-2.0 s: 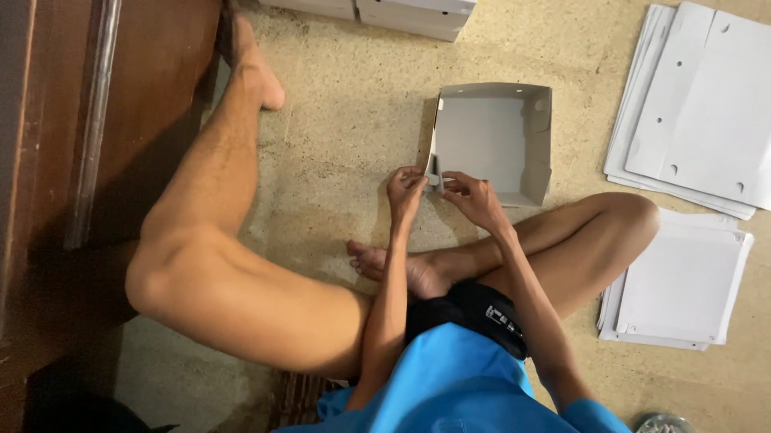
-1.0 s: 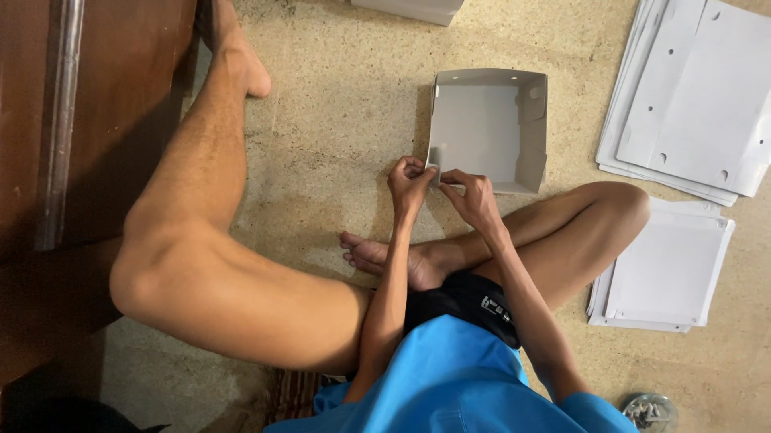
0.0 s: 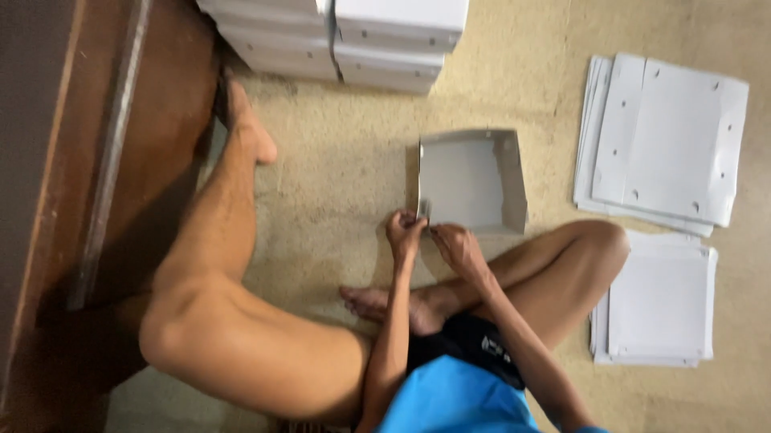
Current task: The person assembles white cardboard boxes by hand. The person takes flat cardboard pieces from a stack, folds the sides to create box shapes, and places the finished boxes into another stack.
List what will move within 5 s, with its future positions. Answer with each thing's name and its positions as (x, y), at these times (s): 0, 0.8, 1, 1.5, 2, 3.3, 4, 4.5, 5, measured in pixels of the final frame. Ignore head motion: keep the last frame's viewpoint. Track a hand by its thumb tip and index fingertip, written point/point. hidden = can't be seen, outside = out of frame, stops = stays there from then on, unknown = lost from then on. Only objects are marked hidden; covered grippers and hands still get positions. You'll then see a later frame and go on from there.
open cardboard box: (471, 182) (470, 182) (470, 181) (471, 180) (467, 181) (451, 194) (441, 183) (436, 179) (437, 178)
left hand: (426, 218)/(414, 214) (428, 215)/(416, 214) (424, 216)/(415, 211) (429, 215)/(419, 208) (423, 213)/(416, 210) (490, 237)/(482, 211) (481, 233)/(478, 218) stops
right hand: (434, 233)/(432, 229) (434, 231)/(424, 214) (434, 230)/(425, 215) (435, 228)/(426, 213) (429, 228)/(422, 213) (511, 214)/(515, 208) (492, 222)/(488, 216) (477, 220)/(483, 212) (478, 220)/(485, 214)

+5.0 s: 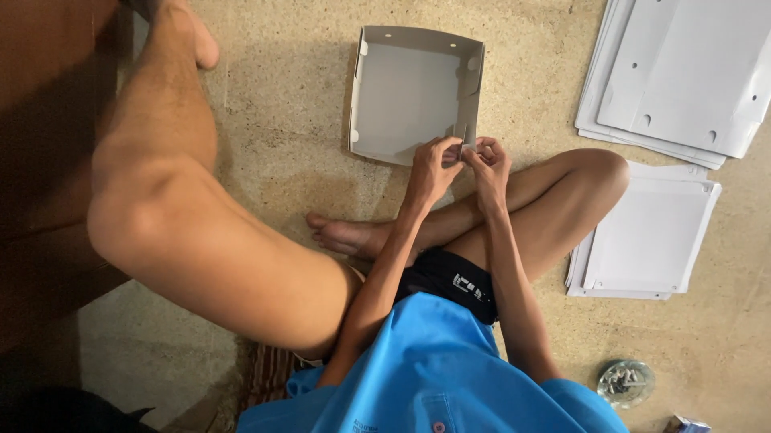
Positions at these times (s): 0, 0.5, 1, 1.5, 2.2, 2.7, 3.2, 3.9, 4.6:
open cardboard box: (416, 96) (414, 99) (411, 103) (412, 104) (413, 105) (424, 105) (436, 95) stops
left hand: (461, 162)/(462, 141) (453, 157)/(462, 144) (448, 163)/(459, 147) (458, 170)/(463, 151) (461, 166)/(459, 156) (428, 177)/(434, 175) (397, 137)/(372, 109) (386, 145)/(368, 112) (396, 134)/(355, 101)
right hand: (462, 150)/(470, 143) (460, 152)/(470, 145) (460, 154)/(461, 153) (466, 153)/(464, 153) (461, 154)/(460, 156) (496, 142)/(512, 136) (483, 147)/(488, 138) (479, 149)/(491, 124) (466, 139)/(508, 107)

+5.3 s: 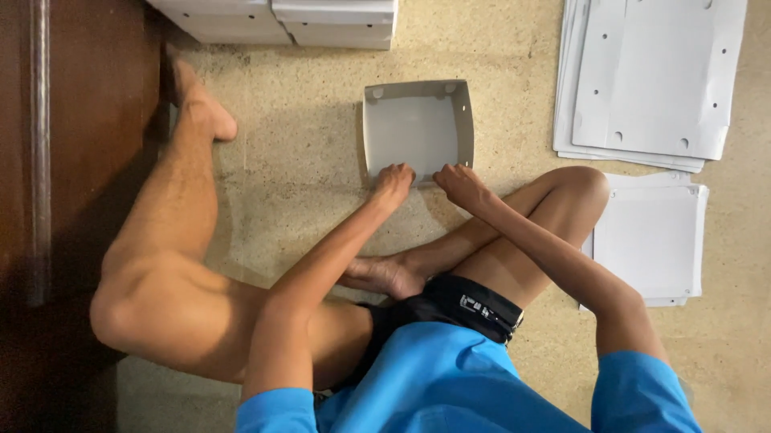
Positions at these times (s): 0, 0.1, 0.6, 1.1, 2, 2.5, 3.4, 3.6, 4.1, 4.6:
open cardboard box: (418, 132) (417, 133) (418, 136) (421, 134) (419, 162) (417, 163) (426, 161) (425, 165) (422, 167) (418, 164)
left hand: (406, 176)/(406, 185) (403, 179)/(404, 185) (402, 187)/(401, 186) (381, 81)/(401, 52) (385, 114)/(385, 116) (389, 115)/(384, 115) (387, 103)/(386, 113) (362, 109)/(386, 123) (351, 115)/(380, 122) (374, 124)/(380, 126)
right hand: (449, 184)/(446, 184) (450, 188)/(447, 186) (450, 190)/(448, 187) (439, 97)/(431, 57) (444, 110)/(446, 110) (441, 113)/(443, 115) (387, 147)/(385, 136) (380, 159)/(385, 135) (387, 150)/(385, 132) (370, 139)/(381, 134)

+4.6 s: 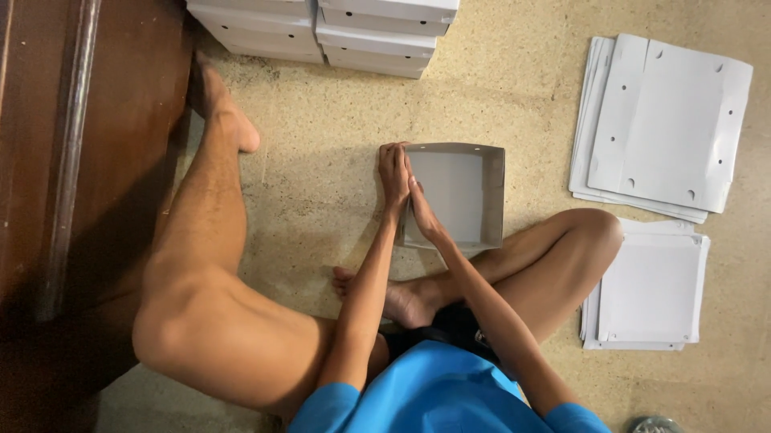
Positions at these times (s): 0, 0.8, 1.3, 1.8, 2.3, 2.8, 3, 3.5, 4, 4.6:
open cardboard box: (454, 196) (451, 185) (454, 177) (457, 179) (461, 183) (459, 190) (461, 184) (461, 172) (450, 168) (414, 158)
left hand: (405, 149)/(410, 151) (384, 143)/(389, 126) (402, 144)/(397, 123) (403, 145)/(401, 128) (413, 152)/(408, 150) (412, 152)/(411, 154) (407, 151)/(403, 149) (402, 153)/(398, 147) (388, 171)/(389, 155) (360, 166)/(347, 135)
right hand: (409, 167)/(413, 161) (428, 152)/(406, 140) (437, 149)/(417, 137) (425, 151)/(403, 148) (430, 234)/(431, 214) (415, 251)/(430, 241) (428, 252)/(435, 239) (452, 236)/(450, 231) (460, 230)/(456, 228) (431, 219)/(432, 175)

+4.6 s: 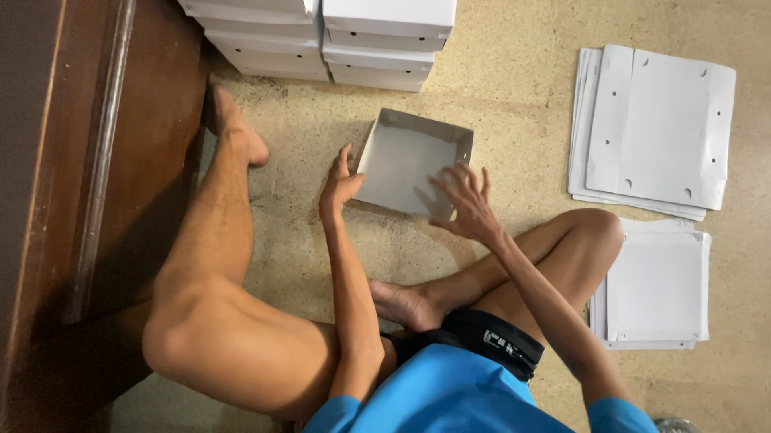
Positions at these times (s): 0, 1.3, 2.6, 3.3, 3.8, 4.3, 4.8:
open cardboard box: (413, 165) (369, 138) (395, 141) (414, 144) (477, 94) (478, 71) (478, 71)
left hand: (362, 176)/(349, 147) (324, 166)/(319, 150) (481, 161)/(474, 145) (467, 175)/(478, 146) (445, 132)/(428, 106) (546, 164)/(524, 138) (636, 258)/(652, 227)
right hand: (432, 225)/(431, 182) (429, 187)/(423, 174) (468, 192)/(460, 191) (451, 205)/(462, 175) (515, 143)/(521, 128) (606, 170)/(620, 156) (637, 331)/(649, 343)

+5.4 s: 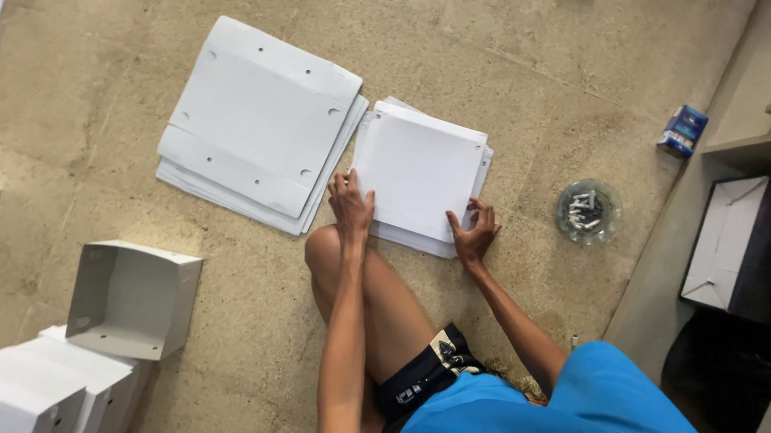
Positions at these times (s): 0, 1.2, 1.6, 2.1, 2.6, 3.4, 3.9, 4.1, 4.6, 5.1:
flat cardboard lid piece: (419, 172) (191, 359) (237, 400) (229, 391) (232, 378) (226, 385) (221, 418) (221, 406) (236, 380) (227, 390)
left hand: (373, 194)/(354, 172) (197, 422)/(191, 397) outside outside (261, 432)/(245, 429) outside outside outside (295, 392)/(296, 399) (280, 385)/(277, 381)
right hand: (446, 211)/(471, 200) (292, 396)/(269, 403) (302, 398)/(281, 397) (291, 421)/(270, 411) outside outside outside outside (300, 385)/(292, 381) (288, 369)/(282, 356)

